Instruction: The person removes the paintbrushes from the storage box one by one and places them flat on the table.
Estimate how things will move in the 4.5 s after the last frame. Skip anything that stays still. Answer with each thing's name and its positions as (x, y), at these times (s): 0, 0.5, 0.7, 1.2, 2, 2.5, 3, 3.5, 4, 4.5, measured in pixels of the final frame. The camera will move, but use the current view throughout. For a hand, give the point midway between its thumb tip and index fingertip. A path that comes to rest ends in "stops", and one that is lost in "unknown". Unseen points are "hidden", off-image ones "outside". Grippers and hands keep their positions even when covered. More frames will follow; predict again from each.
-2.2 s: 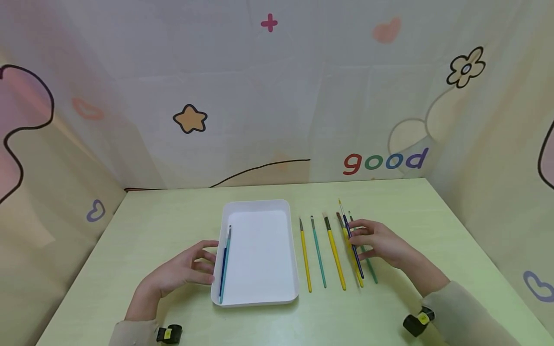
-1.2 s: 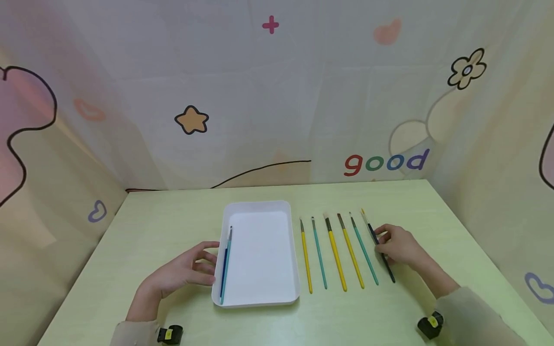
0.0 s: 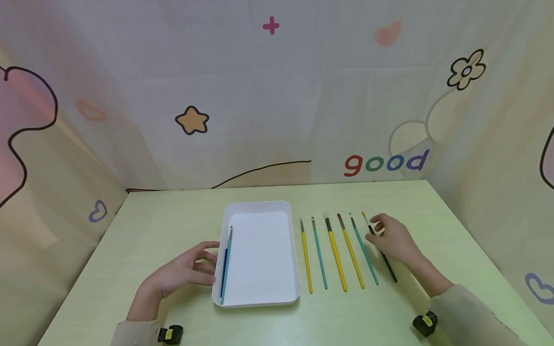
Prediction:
right hand: (365, 226) (333, 221) (318, 222) (286, 231) (256, 245) (247, 244) (240, 246) (236, 251) (230, 255) (229, 253)

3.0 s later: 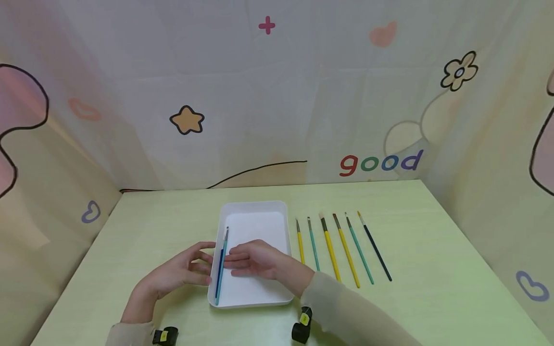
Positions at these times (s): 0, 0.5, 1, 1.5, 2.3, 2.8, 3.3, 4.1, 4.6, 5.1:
teal paintbrush: (222, 265) (219, 266) (218, 267) (218, 264) (229, 261) (243, 256) (265, 251) (306, 243) (322, 240) (349, 240)
right hand: (235, 247) (232, 251) (225, 255) (225, 254) (234, 250) (246, 246) (267, 242) (305, 234) (321, 231) (344, 231)

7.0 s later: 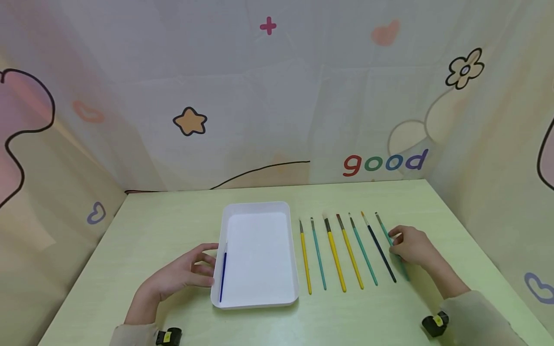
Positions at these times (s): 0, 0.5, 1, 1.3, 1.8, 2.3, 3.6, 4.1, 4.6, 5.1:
right hand: (386, 238) (384, 232) (347, 222) (320, 223) (289, 230) (265, 245) (235, 255) (233, 257) (227, 262) (226, 262)

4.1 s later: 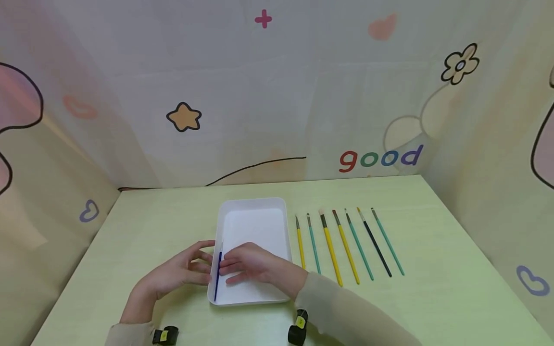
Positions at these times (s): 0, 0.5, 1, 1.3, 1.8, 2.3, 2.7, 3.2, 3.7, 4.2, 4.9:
small blue paintbrush: (218, 269) (216, 270) (217, 270) (219, 270) (227, 262) (250, 256) (268, 256) (297, 254) (329, 245) (360, 239) (390, 237)
right hand: (229, 254) (224, 260) (222, 260) (222, 259) (231, 250) (251, 244) (268, 243) (294, 241) (324, 232) (352, 227) (380, 225)

